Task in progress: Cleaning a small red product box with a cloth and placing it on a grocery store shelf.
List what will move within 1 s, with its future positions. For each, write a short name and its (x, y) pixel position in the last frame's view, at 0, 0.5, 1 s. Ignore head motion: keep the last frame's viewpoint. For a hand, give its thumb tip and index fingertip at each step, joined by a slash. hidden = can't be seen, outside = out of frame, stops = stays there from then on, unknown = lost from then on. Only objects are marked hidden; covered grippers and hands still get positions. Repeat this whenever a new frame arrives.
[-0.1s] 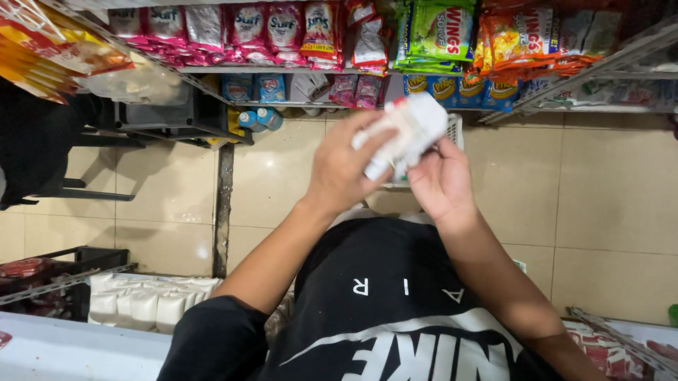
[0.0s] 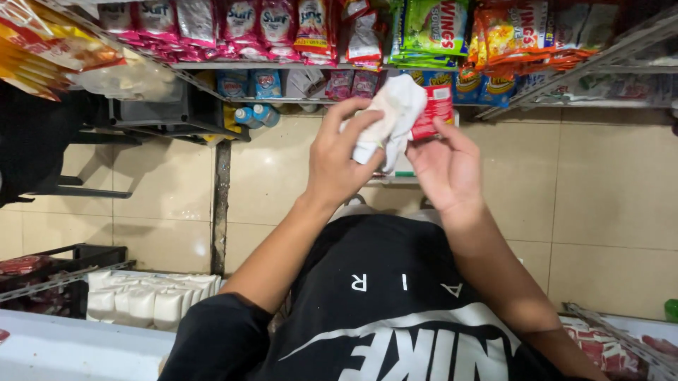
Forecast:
red dye wax box: (432, 111) (573, 111) (658, 92)
white cloth: (392, 119) (484, 175) (610, 160)
left hand: (385, 144)/(382, 114) (487, 139)/(496, 127) (629, 123)/(626, 96)
right hand: (439, 124)/(429, 109) (553, 140)/(581, 114) (659, 136)/outside

